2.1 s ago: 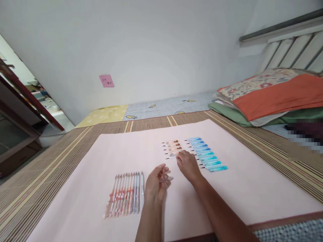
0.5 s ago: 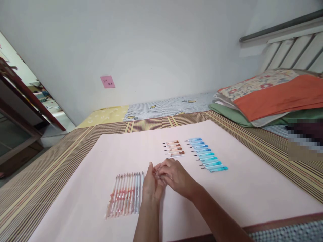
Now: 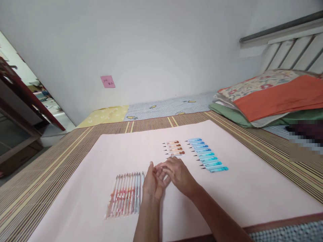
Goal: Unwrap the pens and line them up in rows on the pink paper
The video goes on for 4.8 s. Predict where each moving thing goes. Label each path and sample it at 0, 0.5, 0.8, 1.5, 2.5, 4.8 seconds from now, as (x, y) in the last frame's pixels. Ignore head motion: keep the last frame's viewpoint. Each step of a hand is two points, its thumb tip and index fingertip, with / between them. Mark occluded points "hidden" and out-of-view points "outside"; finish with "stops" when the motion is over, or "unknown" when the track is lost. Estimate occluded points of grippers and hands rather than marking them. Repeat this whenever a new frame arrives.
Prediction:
clear pen cap: (166, 170) (176, 160) (176, 159) (177, 158) stops
slim white pen: (143, 182) (143, 182) (143, 182) (143, 182) (143, 182) (142, 200)
right hand: (165, 167)/(161, 170) (180, 158)/(177, 161) (181, 157)/(179, 159) (182, 156)/(179, 157) (182, 156)/(181, 159) (150, 204)/(142, 201)

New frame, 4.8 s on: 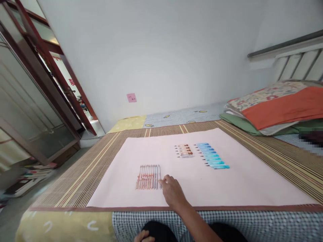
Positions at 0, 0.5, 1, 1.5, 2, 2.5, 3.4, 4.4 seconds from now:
slim white pen: (160, 176) (164, 174) (175, 159) (178, 152) (180, 152) (179, 154) (182, 153) (177, 153)
clear pen cap: hidden hidden (177, 166) (185, 157) (186, 155) (187, 156) (189, 155) (184, 160)
right hand: (165, 186)/(159, 184) (169, 179)/(167, 177) (176, 165)/(175, 168) (183, 156)/(181, 157) (182, 155)/(180, 159) (181, 155)/(180, 161) (183, 155)/(181, 157) (184, 155)/(178, 158)

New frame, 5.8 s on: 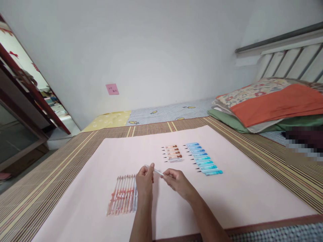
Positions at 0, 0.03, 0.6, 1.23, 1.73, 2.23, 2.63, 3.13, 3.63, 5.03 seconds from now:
slim white pen: (157, 171) (157, 171) (154, 172) (155, 170) (164, 164) (164, 163) (176, 165) (175, 169) (184, 163) (183, 160)
clear pen cap: (166, 176) (166, 176) (166, 177) (168, 172) (169, 176) (169, 177) (165, 180) (165, 182) (160, 182) (158, 180)
left hand: (153, 163)/(149, 175) (152, 163)/(149, 175) (148, 162)/(146, 172) (143, 163)/(144, 170) (153, 167)/(154, 170) (156, 166)/(156, 169) (160, 166)/(161, 170) (164, 166)/(164, 169) (160, 167)/(160, 168) (157, 167)/(156, 167)
right hand: (162, 175)/(165, 180) (162, 175)/(165, 180) (165, 176)/(167, 179) (168, 172)/(167, 173) (166, 167)/(167, 166) (162, 172)/(163, 172) (178, 160)/(175, 163) (173, 166)/(170, 164) (184, 164)/(179, 165) (182, 160)/(180, 159)

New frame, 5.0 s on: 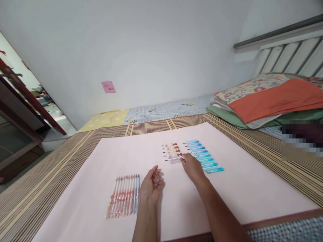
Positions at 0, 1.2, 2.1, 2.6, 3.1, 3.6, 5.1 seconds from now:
slim white pen: (183, 159) (184, 159) (176, 160) (170, 160) (172, 166) (178, 165) (175, 164)
left hand: (157, 166)/(156, 167) (157, 167)/(157, 167) (164, 166)/(166, 167) (165, 165)/(164, 171) (166, 165)/(164, 172) (158, 164)/(158, 167) (160, 164)/(160, 168)
right hand: (183, 159)/(180, 157) (184, 160)/(181, 159) (183, 147)/(174, 152) (173, 155)/(169, 157) (178, 163)/(174, 162) (186, 164)/(183, 166) (183, 163)/(184, 163)

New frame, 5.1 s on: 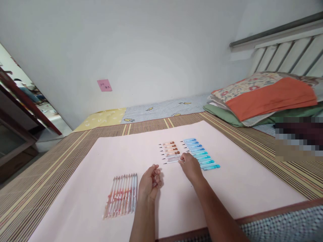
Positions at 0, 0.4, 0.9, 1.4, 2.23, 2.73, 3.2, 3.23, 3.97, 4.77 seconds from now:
slim white pen: (173, 162) (173, 162) (173, 162) (173, 162) (166, 164) (165, 164) (167, 164) (167, 163) (171, 162) (171, 162)
clear pen cap: (157, 179) (157, 179) (158, 179) (157, 179) (158, 179) (158, 179) (158, 174) (159, 174) (167, 168) (173, 163)
left hand: (157, 163)/(157, 167) (158, 163)/(158, 166) (158, 164)/(158, 166) (157, 164)/(158, 166) (155, 164)/(158, 166) (156, 164)/(158, 166) (149, 162)/(155, 164) (149, 162)/(154, 164) (149, 166)/(150, 165) (152, 166)/(151, 164)
right hand: (181, 161)/(181, 161) (180, 161)/(181, 161) (180, 161)/(181, 161) (180, 161)/(181, 161) (166, 163)/(165, 165) (168, 162)/(166, 166) (166, 171)/(158, 170) (165, 173)/(156, 172) unknown

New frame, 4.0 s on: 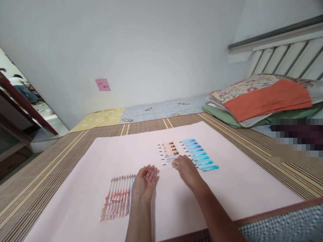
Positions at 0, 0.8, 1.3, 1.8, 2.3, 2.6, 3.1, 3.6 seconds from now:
clear pen cap: (166, 169) (172, 164) (172, 165) (172, 164) stops

